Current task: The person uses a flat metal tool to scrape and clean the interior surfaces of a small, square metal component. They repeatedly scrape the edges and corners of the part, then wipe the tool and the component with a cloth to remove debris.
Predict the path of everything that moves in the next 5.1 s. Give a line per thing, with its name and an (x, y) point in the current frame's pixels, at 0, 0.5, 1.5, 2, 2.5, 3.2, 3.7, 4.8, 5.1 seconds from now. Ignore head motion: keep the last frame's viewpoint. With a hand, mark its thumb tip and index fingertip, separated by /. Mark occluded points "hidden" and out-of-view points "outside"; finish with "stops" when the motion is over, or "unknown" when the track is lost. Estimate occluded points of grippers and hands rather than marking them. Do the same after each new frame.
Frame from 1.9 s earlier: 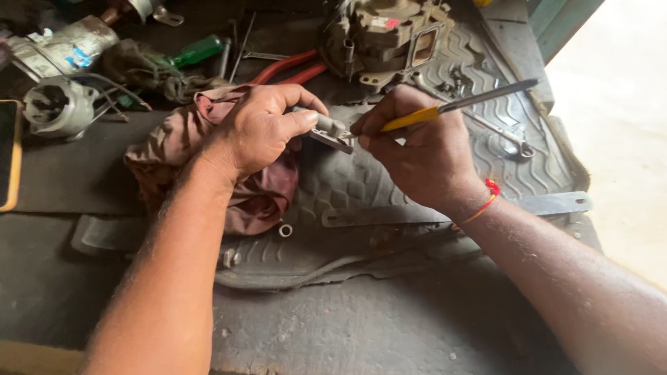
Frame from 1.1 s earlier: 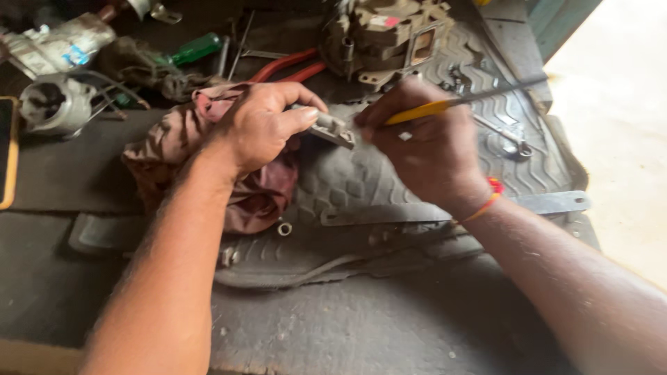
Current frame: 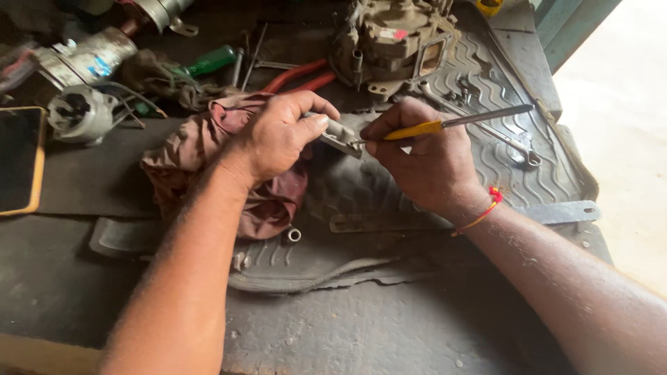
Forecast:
small square metal component: (338, 136) (352, 126) (359, 128) (353, 131) (352, 135) (355, 132) (349, 135) stops
yellow-handled flat metal scraper: (442, 125) (454, 96) (460, 127) (437, 96) (448, 163) (452, 156) (449, 160) (441, 155) (444, 152)
left hand: (325, 121)/(336, 122) (363, 160)/(359, 99) (356, 123)/(361, 109) (349, 120)/(363, 119) (349, 120)/(362, 118) (353, 118)/(362, 114) stops
right hand: (366, 144)/(373, 137) (375, 136)/(383, 126) (448, 120)/(418, 74) (444, 126)/(432, 95) (397, 156)/(378, 140) (402, 143)/(364, 130) (396, 151)/(368, 140) (397, 139)/(364, 133) (402, 134)/(368, 131)

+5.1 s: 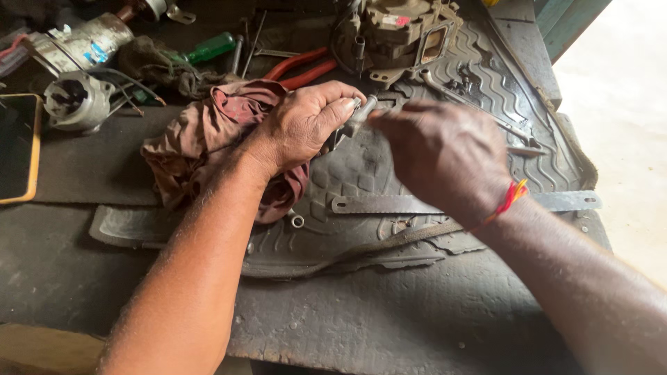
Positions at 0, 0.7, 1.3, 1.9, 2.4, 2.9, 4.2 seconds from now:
yellow-handled flat metal scraper: (448, 138) (456, 139) (451, 138) (457, 141) (442, 140) (458, 135) (463, 146)
left hand: (353, 102)/(363, 98) (352, 105)/(362, 102) (356, 105)/(365, 101) (352, 105)/(361, 103) (354, 104)/(362, 97) (364, 123)/(356, 87) (362, 134)/(367, 93)
right hand: (406, 119)/(372, 117) (399, 130)/(384, 125) (391, 128)/(377, 122) (401, 125)/(375, 126) (379, 133)/(363, 125) (398, 116)/(383, 105) (392, 132)/(370, 123)

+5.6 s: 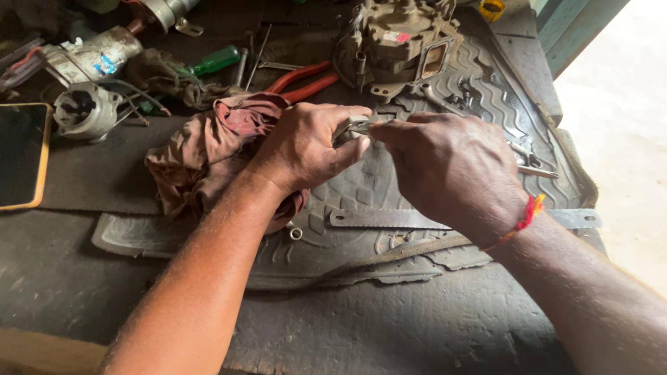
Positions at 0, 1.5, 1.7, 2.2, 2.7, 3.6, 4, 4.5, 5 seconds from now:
small square metal component: (353, 128) (344, 126) (335, 114) (344, 138) (349, 140) (351, 140) (355, 131) stops
yellow-handled flat metal scraper: (456, 150) (445, 155) (449, 152) (451, 152) (440, 156) (453, 159) (461, 159) (462, 147) (469, 142)
left hand: (373, 145)/(366, 112) (357, 143)/(348, 113) (354, 135)/(345, 128) (342, 102)/(339, 133) (347, 108)/(337, 127) (352, 113)/(342, 119) (366, 130)/(358, 119) (369, 146)/(365, 124) (368, 154)/(358, 132)
right hand: (388, 135)/(371, 132) (399, 142)/(385, 135) (398, 139)/(385, 131) (402, 142)/(387, 129) (388, 144)/(371, 132) (396, 148)/(380, 141) (403, 146)/(389, 138) (416, 130)/(404, 122) (402, 130)/(405, 134)

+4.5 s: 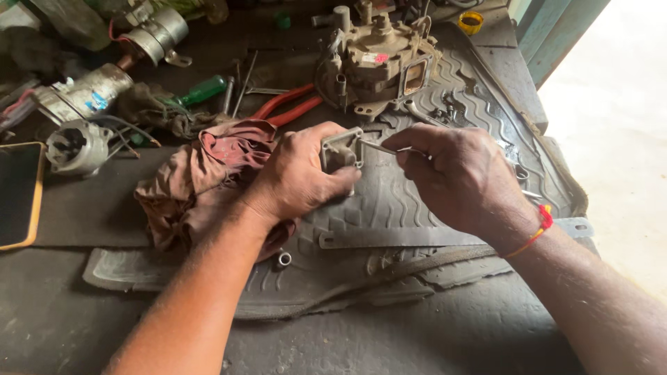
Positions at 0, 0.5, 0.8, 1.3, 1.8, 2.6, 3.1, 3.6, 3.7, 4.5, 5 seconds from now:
yellow-handled flat metal scraper: (450, 169) (457, 163) (451, 165) (450, 166) (453, 160) (456, 163) (456, 163) (463, 160) (463, 160) (452, 166) (458, 163)
left hand: (357, 172)/(353, 150) (359, 178)/(349, 157) (359, 183)/(356, 157) (357, 183)/(355, 157) (355, 186)/(353, 161) (354, 187)/(352, 164) (356, 187)/(357, 158) (351, 188)/(354, 160) (356, 185)/(362, 149) (360, 188)/(351, 161) (363, 189)/(349, 161)
right hand: (402, 155)/(391, 146) (389, 155)/(393, 158) (378, 160)/(393, 165) (376, 163)/(396, 167) (380, 159)/(398, 164) (374, 176)/(393, 175) (369, 176)/(385, 175) (379, 164)/(400, 169) (387, 158)/(397, 163) (370, 167)/(380, 178) (374, 163)/(389, 174)

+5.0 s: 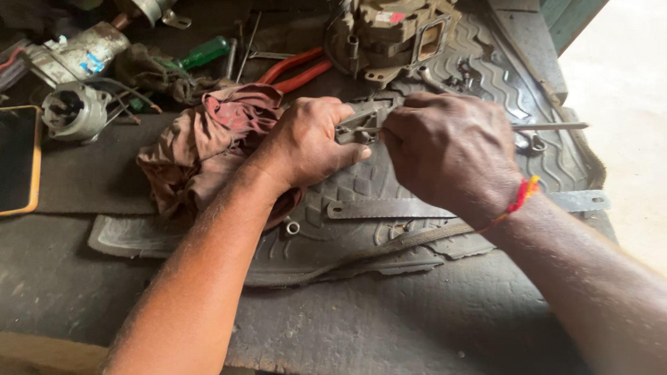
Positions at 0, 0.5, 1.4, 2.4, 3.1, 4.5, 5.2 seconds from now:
yellow-handled flat metal scraper: (473, 128) (470, 135) (471, 136) (467, 136) (461, 137) (474, 126) (476, 127)
left hand: (370, 157)/(355, 128) (364, 159)/(356, 125) (369, 159)/(359, 121) (369, 157)/(351, 122) (358, 149)/(353, 120) (361, 151)/(358, 109) (363, 156)/(371, 109)
right hand: (384, 127)/(399, 141) (381, 135)/(393, 144) (383, 132)/(398, 143) (381, 133)/(393, 138) (383, 138)/(397, 137) (395, 116)/(405, 117) (388, 124)/(399, 126)

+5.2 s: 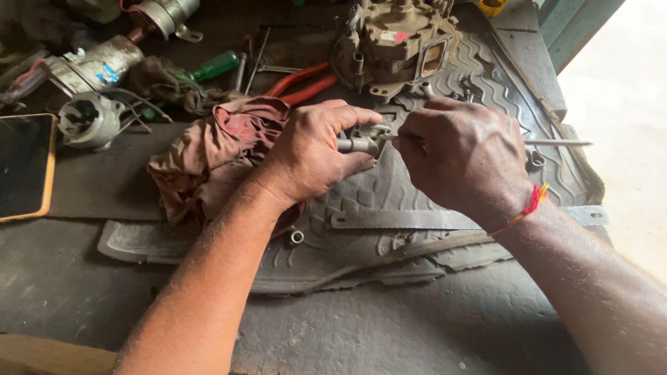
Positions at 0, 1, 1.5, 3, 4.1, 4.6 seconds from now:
small square metal component: (363, 140) (364, 139) (365, 140) (353, 154) stops
yellow-handled flat metal scraper: (486, 140) (474, 146) (470, 146) (471, 151) (467, 153) (461, 154)
left hand: (371, 166)/(379, 119) (371, 161)/(376, 119) (371, 161)/(374, 121) (361, 133)/(355, 131) (358, 135)/(353, 128) (357, 137)/(352, 130)
right hand: (397, 135)/(407, 137) (389, 138)/(400, 139) (391, 136)/(401, 141) (395, 147)/(407, 151) (395, 150)/(407, 149) (386, 155)/(403, 157)

